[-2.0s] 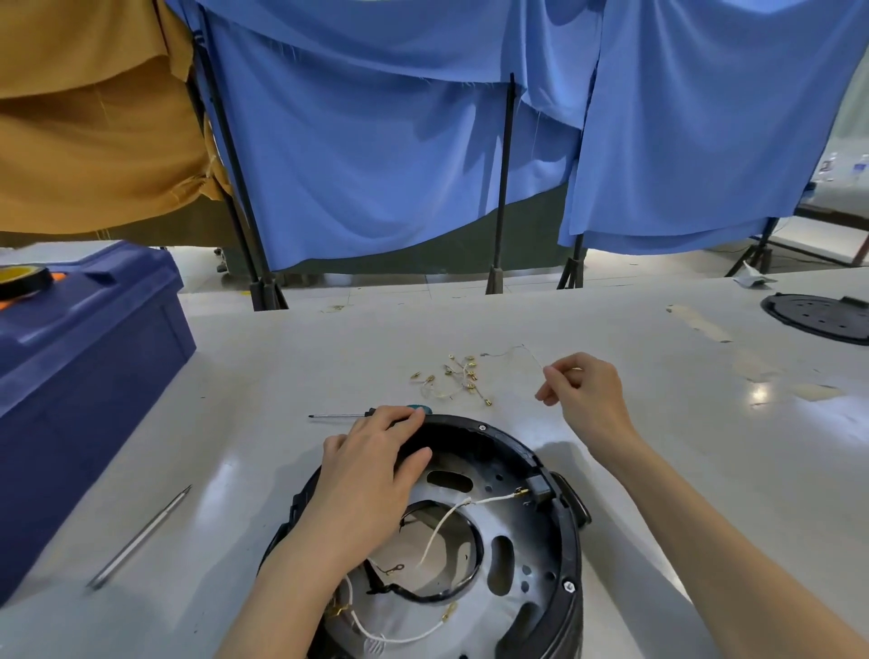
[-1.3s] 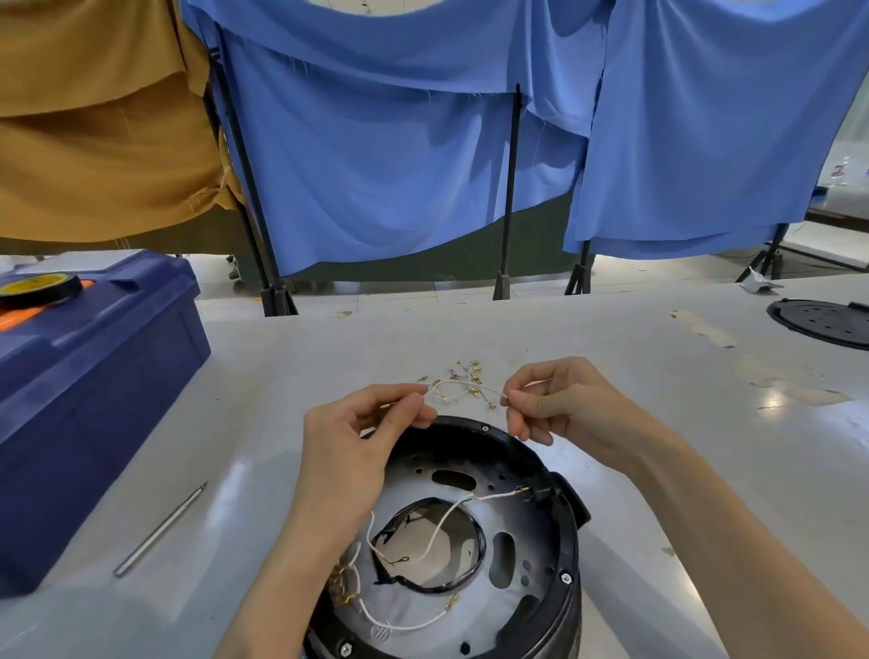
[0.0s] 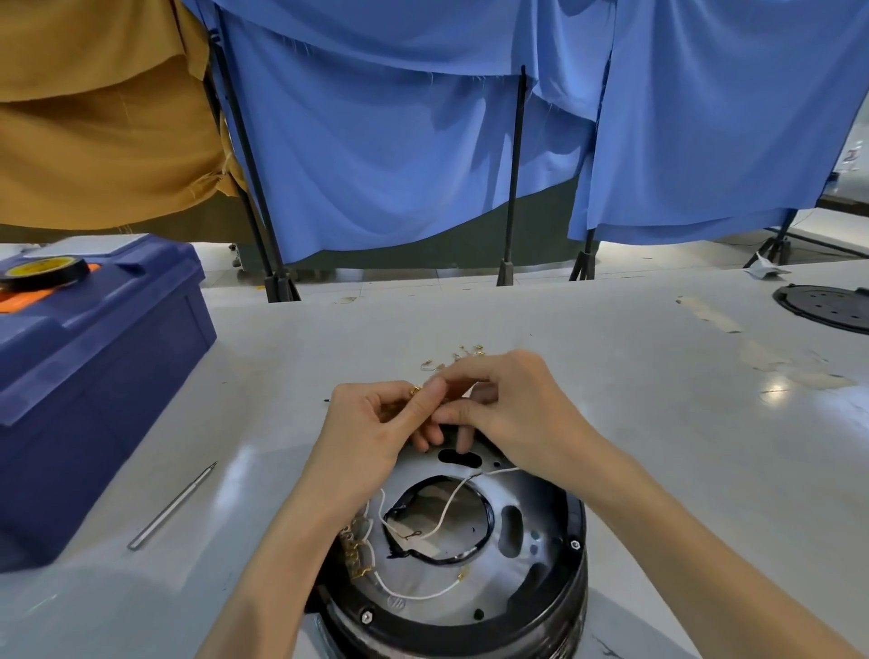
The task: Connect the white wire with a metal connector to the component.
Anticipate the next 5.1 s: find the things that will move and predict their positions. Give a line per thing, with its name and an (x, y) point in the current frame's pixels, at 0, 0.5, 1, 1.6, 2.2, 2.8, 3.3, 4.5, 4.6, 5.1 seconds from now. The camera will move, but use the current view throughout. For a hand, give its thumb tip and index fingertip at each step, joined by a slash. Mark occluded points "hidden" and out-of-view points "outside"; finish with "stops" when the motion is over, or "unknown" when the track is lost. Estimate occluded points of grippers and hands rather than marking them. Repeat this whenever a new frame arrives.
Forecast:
round black cooker housing: (449, 531) (449, 531) (449, 531) (440, 536) (452, 538) (452, 542) (451, 542) (450, 535) (450, 533) (451, 510)
white wire with ring and spade terminals: (445, 390) (457, 398) (459, 405) (481, 420) (439, 472) (431, 475) (440, 460) (430, 483) stops
left hand: (441, 378)/(444, 424) (423, 397)/(429, 401) (424, 396)/(434, 409) (380, 393)/(396, 413) (353, 435)/(378, 419) (353, 435)/(381, 419) (354, 432)/(381, 416) (363, 424)/(380, 421) (377, 420)/(382, 408) (397, 414)/(403, 404)
right hand: (439, 408)/(430, 392) (434, 392)/(439, 402) (435, 406)/(437, 406) (425, 423)/(432, 429) (376, 483)/(387, 486) (369, 480)/(374, 483) (378, 476)/(379, 480) (443, 377)/(433, 385) (478, 367)/(467, 370) (488, 391)/(496, 391)

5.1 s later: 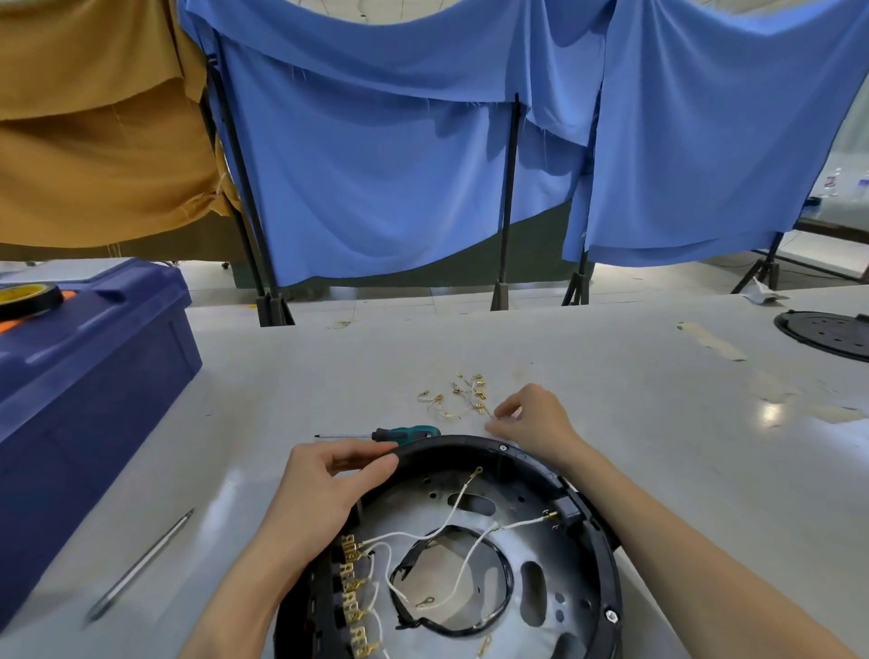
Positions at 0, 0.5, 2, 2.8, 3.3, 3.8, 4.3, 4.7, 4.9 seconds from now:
round black cooker housing: (455, 571) (454, 571) (461, 592) (461, 592) (461, 592) (462, 598) (457, 595) stops
white wire with brass spade connectors: (486, 410) (513, 408) (451, 408) (461, 441) (522, 514) (513, 526) stops
left hand: (394, 458)/(401, 447) (396, 459)/(402, 446) (437, 419)/(456, 434) (478, 444)/(475, 455) (536, 507)/(546, 510) (528, 517)/(527, 530) (529, 513)/(529, 525) stops
right hand: (490, 425)/(499, 425) (535, 407)/(534, 415) (493, 371)/(472, 405) (471, 423)/(465, 437) (495, 439)/(484, 428) (492, 439)/(480, 459) (496, 424)/(508, 473) stops

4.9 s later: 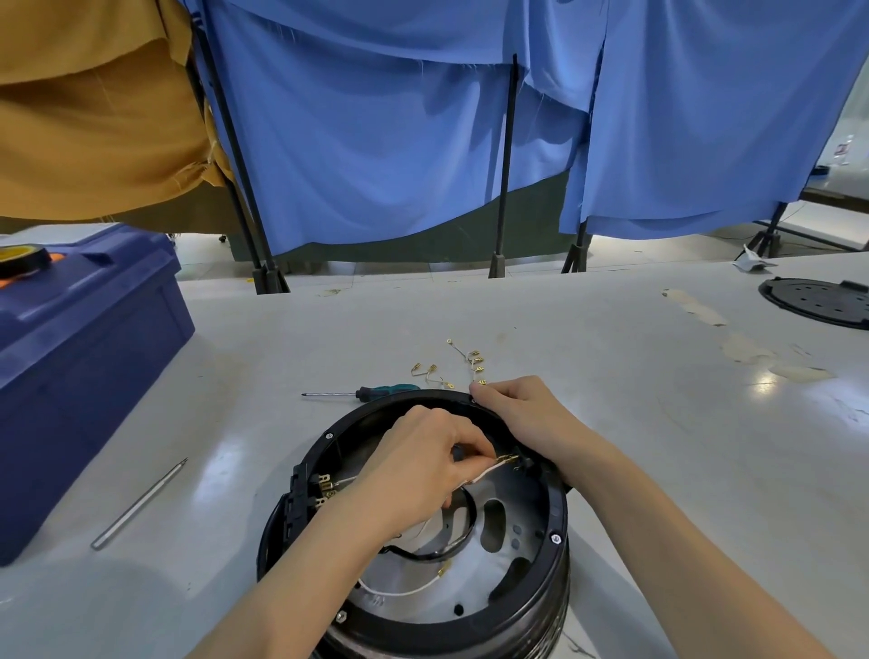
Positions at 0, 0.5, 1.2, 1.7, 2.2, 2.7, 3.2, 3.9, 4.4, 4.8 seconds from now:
round black cooker housing: (417, 522) (417, 521) (419, 520) (422, 520) (424, 516) (430, 511) (441, 503) (440, 504) (429, 502) (420, 504)
white wire with brass spade connectors: (479, 469) (482, 467) (486, 464) (485, 464) (485, 465) (461, 479) stops
white wire harness with several brass connectors: (474, 363) (474, 363) (474, 363) (474, 363) (474, 363) (474, 363) (474, 365) (496, 373) (500, 328) (465, 349)
left hand: (495, 455)/(495, 463) (497, 453)/(500, 462) (493, 451)/(499, 469) (491, 453)/(492, 474) (494, 456)/(501, 464) (399, 398)/(407, 377) (394, 395)/(404, 377) (394, 395)/(405, 376) (443, 398)/(439, 365) (440, 382)/(453, 391)
right hand: (466, 382)/(484, 426) (467, 383)/(490, 428) (474, 386)/(503, 415) (474, 386)/(509, 408) (472, 382)/(491, 420) (477, 383)/(479, 424) (484, 380)/(469, 381) (497, 381)/(496, 385) (499, 305)/(485, 313) (469, 323)/(452, 333)

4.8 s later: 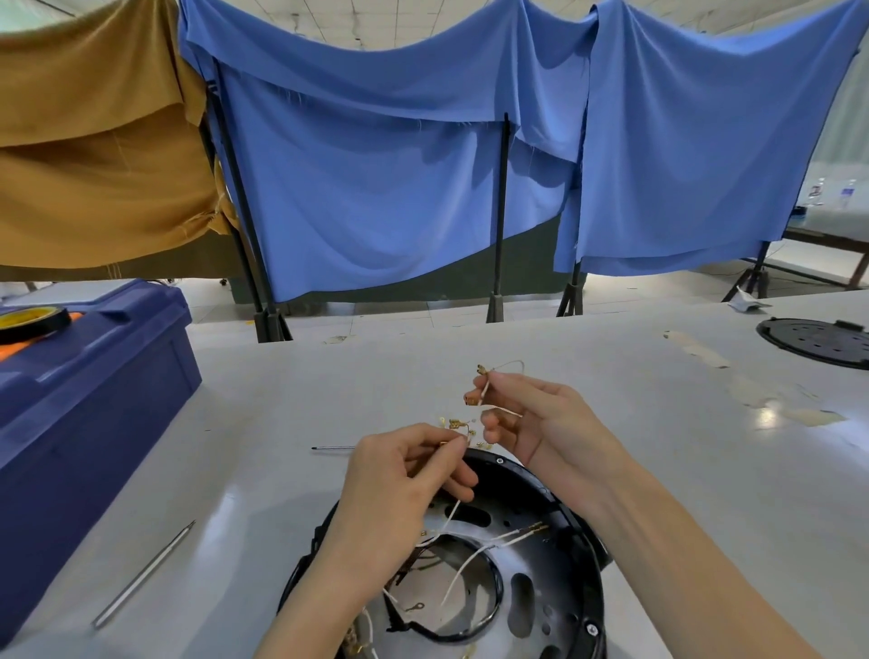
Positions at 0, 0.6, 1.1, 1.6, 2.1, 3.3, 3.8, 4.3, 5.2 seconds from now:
round black cooker housing: (445, 573) (443, 583) (476, 598) (505, 608) (509, 618) (507, 617) (503, 619) (512, 616) (514, 614)
white wire harness with several brass connectors: (485, 406) (482, 431) (444, 540) (439, 568) (426, 580) (414, 581) (411, 586) (417, 587) (413, 580)
left hand: (461, 441)/(474, 450) (398, 456)/(407, 446) (346, 471)/(377, 455) (371, 500)/(391, 474) (372, 497)/(403, 506) (378, 487)/(372, 514) (369, 486)/(350, 563) (396, 509)/(359, 565) (398, 527)/(348, 588)
right hand: (488, 379)/(470, 389) (477, 399)/(468, 411) (426, 503)/(429, 514) (423, 531)/(428, 542) (414, 536)/(419, 547) (398, 543)/(414, 560) (399, 575)/(414, 588) (410, 572)/(428, 598) (412, 569)/(416, 590)

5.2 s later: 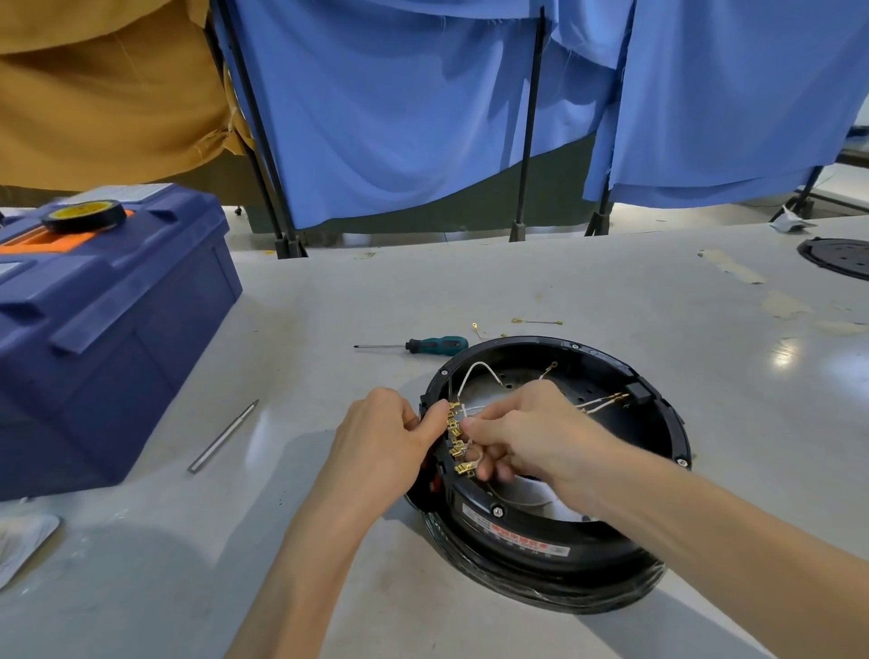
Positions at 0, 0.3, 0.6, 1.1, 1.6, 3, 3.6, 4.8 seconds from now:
left hand: (446, 397)/(406, 441) (446, 395)/(408, 441) (447, 395)/(406, 439) (446, 393)/(404, 440) (446, 394)/(404, 441) (441, 388)/(404, 439) (447, 392)/(404, 444) (468, 423)/(429, 483)
right hand: (460, 430)/(464, 444) (458, 439)/(465, 447) (469, 421)/(467, 434) (466, 432)/(463, 438) (473, 428)/(471, 432) (470, 428)/(483, 429) (450, 431)/(474, 443) (467, 464)/(478, 471)

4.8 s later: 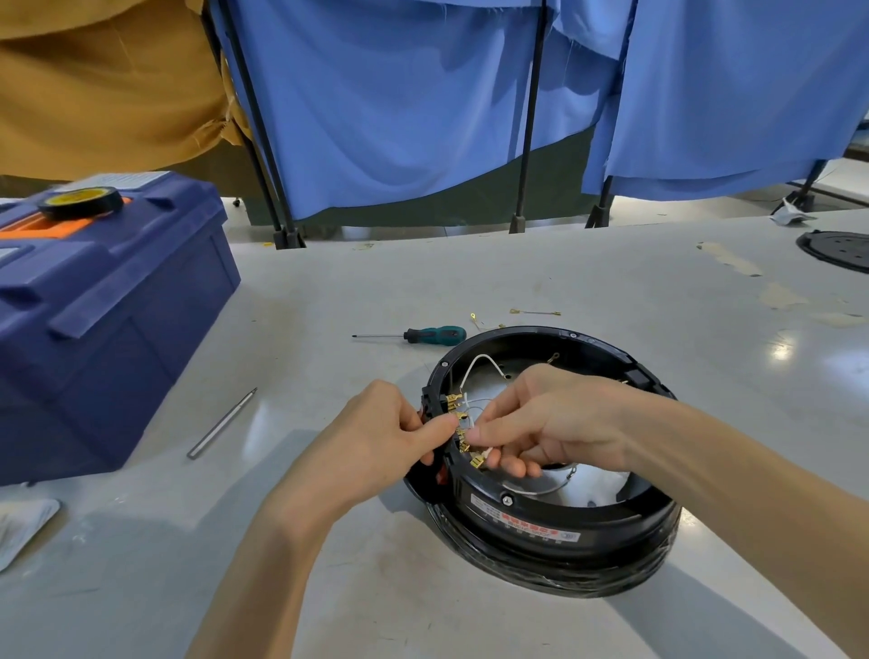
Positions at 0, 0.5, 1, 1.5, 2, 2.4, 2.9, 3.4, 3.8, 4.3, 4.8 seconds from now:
left hand: (464, 410)/(425, 468) (464, 418)/(425, 469) (461, 413)/(429, 471) (457, 411)/(431, 468) (462, 407)/(432, 461) (463, 409)/(432, 464) (479, 432)/(446, 486) (476, 434)/(441, 484) (473, 434)/(449, 484) (474, 432)/(450, 485) (472, 426)/(451, 483)
right hand: (463, 449)/(474, 457) (478, 436)/(481, 443) (471, 438)/(479, 446) (475, 446)/(480, 447) (493, 433)/(490, 433) (481, 438)/(482, 441) (475, 455)/(489, 462) (484, 459)/(503, 470) (488, 453)/(498, 459) stops

